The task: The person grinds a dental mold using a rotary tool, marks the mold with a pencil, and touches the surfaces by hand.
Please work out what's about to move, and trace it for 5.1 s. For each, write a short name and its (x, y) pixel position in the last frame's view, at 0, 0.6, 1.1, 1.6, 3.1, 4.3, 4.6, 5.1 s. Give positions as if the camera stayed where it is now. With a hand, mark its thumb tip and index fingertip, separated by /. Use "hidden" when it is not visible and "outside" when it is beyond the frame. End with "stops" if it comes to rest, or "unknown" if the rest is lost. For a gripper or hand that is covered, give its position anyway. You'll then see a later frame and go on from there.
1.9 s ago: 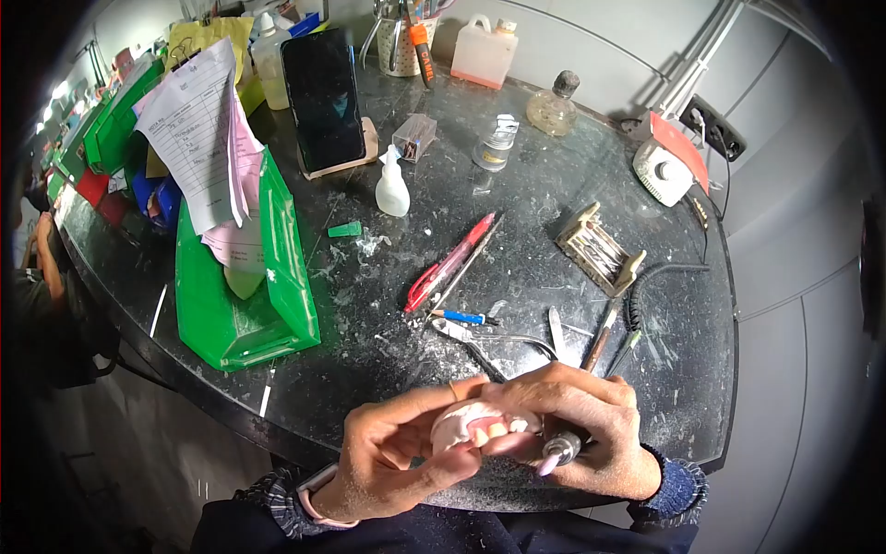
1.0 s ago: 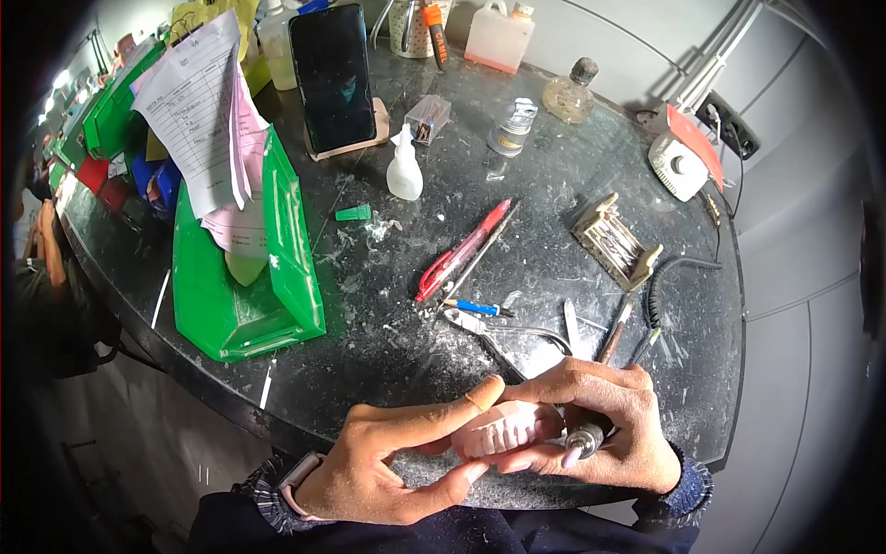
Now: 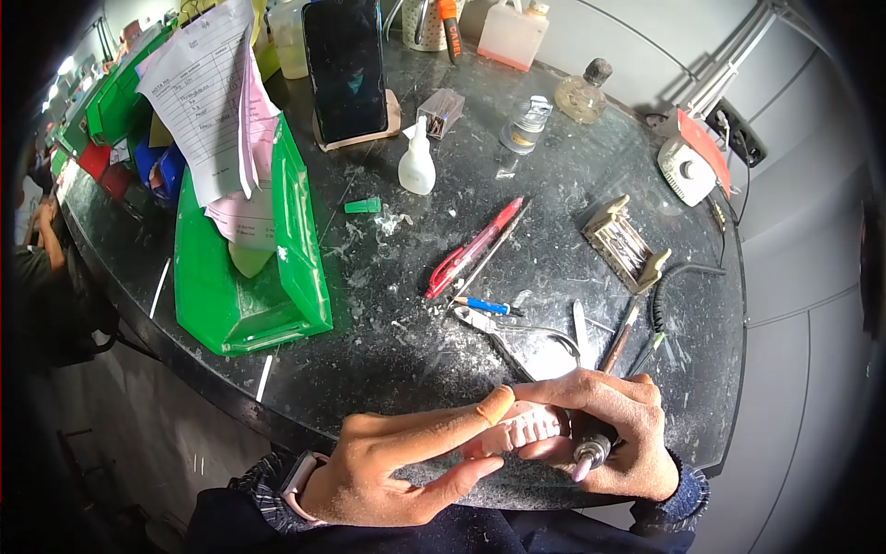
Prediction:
pink and white dental mold: (518, 431) (508, 413) (509, 437) (505, 449) (501, 434) (514, 438) (515, 412) (520, 428)
black rotary tool with pink bit: (597, 435) (604, 427) (601, 444) (597, 451) (606, 447) (605, 449) (632, 435) (618, 435)
left hand: (485, 466)/(504, 390) (480, 453)/(469, 368) (517, 464)/(492, 385) (487, 463)/(486, 404) (495, 463)/(493, 388) (507, 468)/(495, 399) (495, 458)/(483, 372) (492, 469)/(499, 378)
right hand: (542, 460)/(526, 392) (536, 463)/(541, 372) (529, 480)/(534, 406) (534, 469)/(533, 412) (533, 445)/(544, 391) (539, 466)/(546, 404) (551, 450)/(567, 364) (538, 459)/(539, 382)

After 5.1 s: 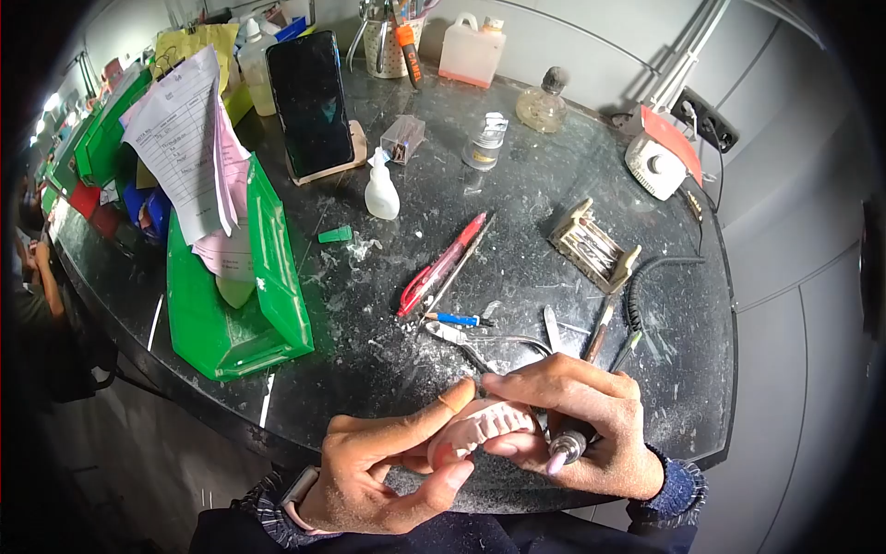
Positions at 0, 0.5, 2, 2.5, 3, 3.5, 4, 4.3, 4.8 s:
pink and white dental mold: (482, 428) (483, 431) (466, 424) (465, 431) (458, 462) (467, 427) (470, 424) (487, 436) (474, 417)
black rotary tool with pink bit: (580, 431) (584, 434) (582, 430) (562, 444) (556, 442) (560, 422) (559, 422) (578, 424) (583, 424)
left hand: (461, 469)/(459, 383) (465, 461)/(466, 386) (444, 440)/(446, 380) (456, 449)/(456, 385) (441, 461)/(454, 433) (460, 438)/(452, 378) (457, 438)/(446, 385) (463, 444)/(449, 410) (441, 440)/(415, 399)
right hand: (504, 458)/(494, 384) (509, 465)/(503, 385) (508, 462)/(500, 383) (484, 450)/(496, 388) (478, 475)/(500, 431) (481, 448)/(498, 390) (482, 443)/(494, 388) (489, 466)/(502, 392) (505, 469)/(504, 438)

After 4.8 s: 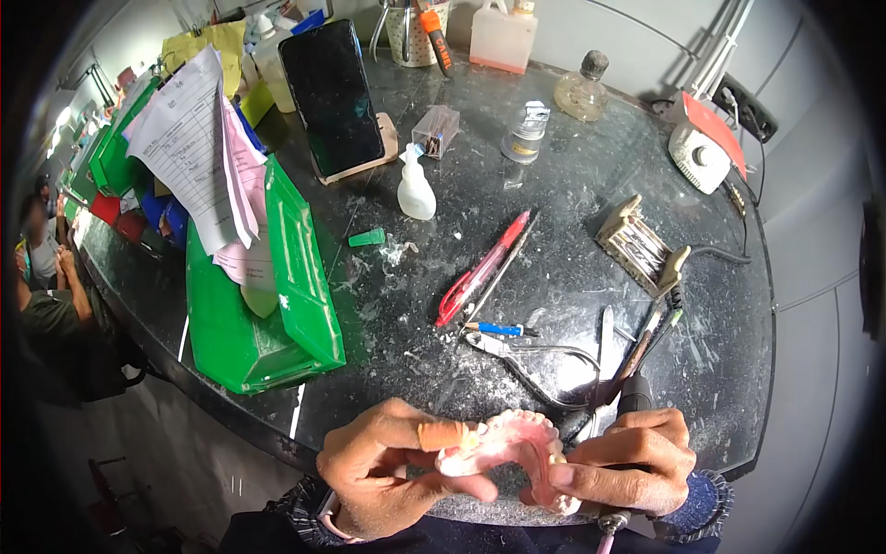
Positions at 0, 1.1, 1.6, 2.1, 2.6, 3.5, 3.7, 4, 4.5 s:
pink and white dental mold: (515, 447) (505, 462) (508, 460) (510, 457) (507, 450) (508, 458) (507, 457) (499, 464) (499, 461)
black rotary tool with pink bit: (629, 457) (634, 428) (630, 421) (629, 417) (621, 414) (622, 407) (623, 409) (622, 413) (619, 416)
left hand: (479, 467)/(454, 429) (483, 469)/(436, 425) (479, 464)/(461, 429) (481, 469)/(451, 441) (470, 477)/(450, 457) (443, 513)/(444, 479) (473, 511)/(478, 493) (450, 530)/(459, 503) (472, 513)/(482, 502)
right hand: (542, 498)/(546, 475) (537, 502)/(567, 467) (544, 506)/(559, 466) (539, 482)/(560, 450) (557, 453)/(553, 426) (544, 452)/(554, 422) (532, 461)/(555, 434) (538, 463)/(552, 436) (532, 468)/(545, 441)

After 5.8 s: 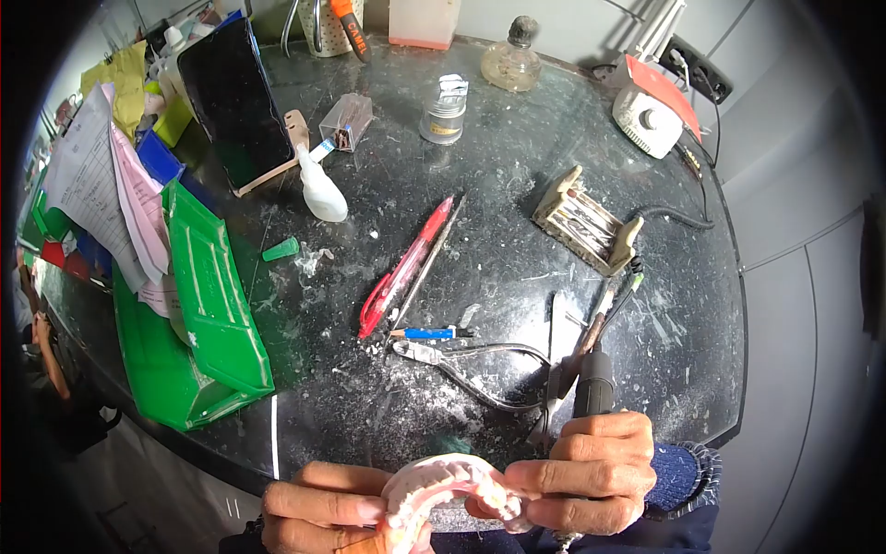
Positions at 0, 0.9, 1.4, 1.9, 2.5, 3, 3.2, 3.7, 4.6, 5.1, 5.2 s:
pink and white dental mold: (448, 488) (428, 494) (435, 511) (438, 486) stops
black rotary tool with pink bit: (588, 434) (568, 439) (564, 447) (559, 462) stops
left hand: (443, 548)/(380, 531) (426, 504)/(434, 463) (411, 509)/(421, 492) (441, 498)/(423, 471) (458, 492)/(431, 476) (458, 494)/(431, 479) (459, 490)/(427, 475) (456, 497)/(430, 473) (467, 490)/(427, 475) stops
right hand: (508, 502)/(531, 496) (469, 486)/(471, 477) (461, 503)/(488, 474) (459, 516)/(542, 479) (455, 517)/(529, 477) (455, 510)/(530, 475) (451, 507)/(529, 474) unknown

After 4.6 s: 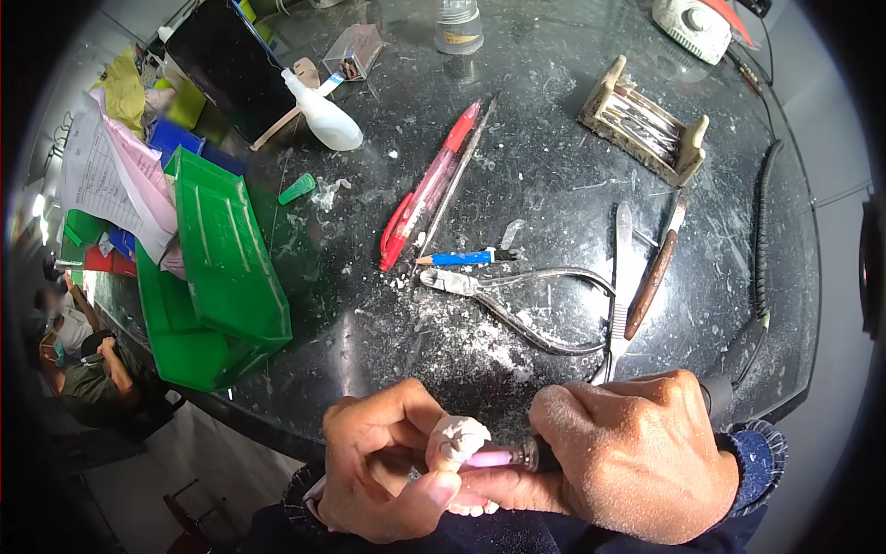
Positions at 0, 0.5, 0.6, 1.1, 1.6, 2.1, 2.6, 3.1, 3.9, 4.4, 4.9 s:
pink and white dental mold: (457, 454) (458, 454) (459, 457) (446, 491) (449, 475) (459, 474) (431, 453) (436, 448) (433, 468) (434, 484) (449, 478)
black rotary tool with pink bit: (617, 431) (615, 430) (611, 431) (653, 381) (649, 338) (654, 313) (618, 398) (643, 395) (640, 401) stops
left hand: (480, 473)/(450, 440) (475, 476)/(447, 440) (476, 477)/(448, 443) (386, 472)/(463, 395) (391, 465)/(440, 377) (418, 483)/(440, 398) (452, 488)/(406, 350) (450, 472)/(430, 385) (454, 505)/(425, 405) (473, 549)/(446, 438) (468, 507)/(458, 449)
right hand: (475, 483)/(583, 452) (478, 493)/(582, 456) (478, 493)/(578, 457) (521, 454)/(610, 399) (525, 391)/(631, 337) (533, 362)/(618, 314) (501, 441)/(471, 412) (500, 458)/(530, 436) (510, 466)/(494, 484) (507, 484)/(478, 486) (504, 474)/(495, 489)

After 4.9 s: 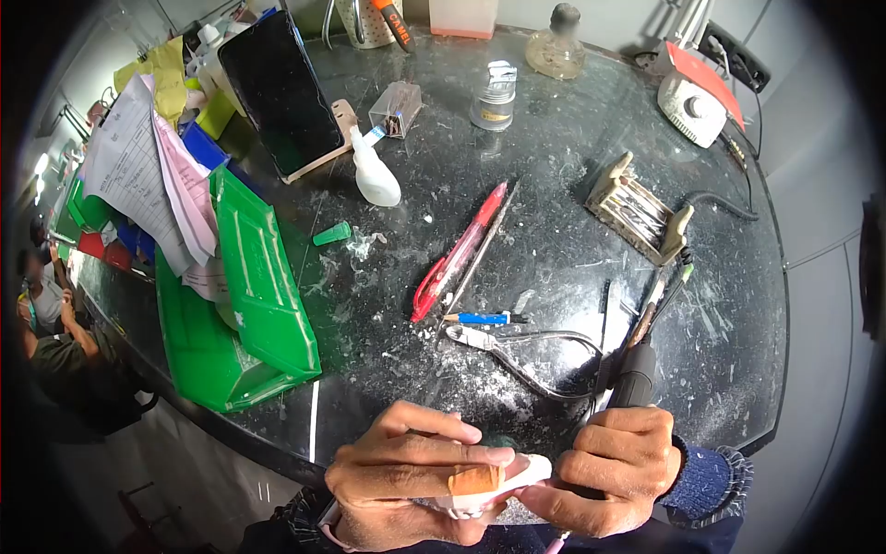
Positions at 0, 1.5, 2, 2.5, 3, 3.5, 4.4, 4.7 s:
pink and white dental mold: (487, 488) (423, 518) (415, 517) (370, 465) (357, 528) (375, 519) (421, 470) (410, 470)
black rotary tool with pink bit: (619, 429) (686, 193) (665, 208) stops
short blue pencil: (483, 319) (483, 319) (483, 319) (483, 319) (479, 318) (503, 297) (612, 495) (542, 528)
left hand: (505, 507)/(498, 463) (434, 540)/(446, 521) (435, 544)/(436, 511) (374, 498)/(390, 426) outside/(372, 508) (442, 538)/(377, 493) (451, 528)/(384, 437) (472, 529)/(373, 453)
right hand: (523, 486)/(526, 492) (631, 160)/(642, 139) (623, 175)/(629, 157) (574, 263)/(558, 247) (506, 335)/(484, 301) (501, 320)/(491, 283) (556, 534)/(573, 508) (512, 553)/(515, 539)

